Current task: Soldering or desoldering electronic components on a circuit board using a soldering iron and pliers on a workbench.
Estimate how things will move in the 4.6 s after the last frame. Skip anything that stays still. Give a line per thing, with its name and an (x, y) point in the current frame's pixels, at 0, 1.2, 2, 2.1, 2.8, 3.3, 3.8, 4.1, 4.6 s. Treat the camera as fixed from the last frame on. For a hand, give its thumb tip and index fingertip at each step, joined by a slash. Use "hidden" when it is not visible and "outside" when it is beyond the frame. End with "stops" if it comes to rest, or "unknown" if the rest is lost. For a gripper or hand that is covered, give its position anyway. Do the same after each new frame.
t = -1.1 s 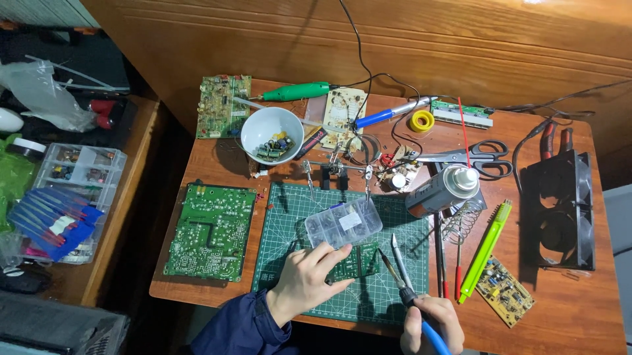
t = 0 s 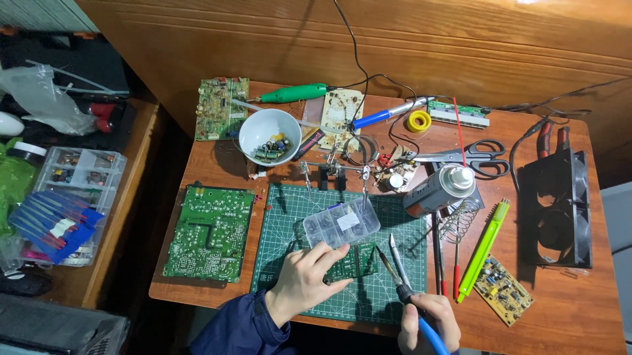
right hand: (411, 302)/(413, 297) (412, 303)/(413, 296) (420, 299)/(420, 294) (422, 299)/(421, 294) (424, 302)/(424, 295) (420, 302)/(419, 296) stops

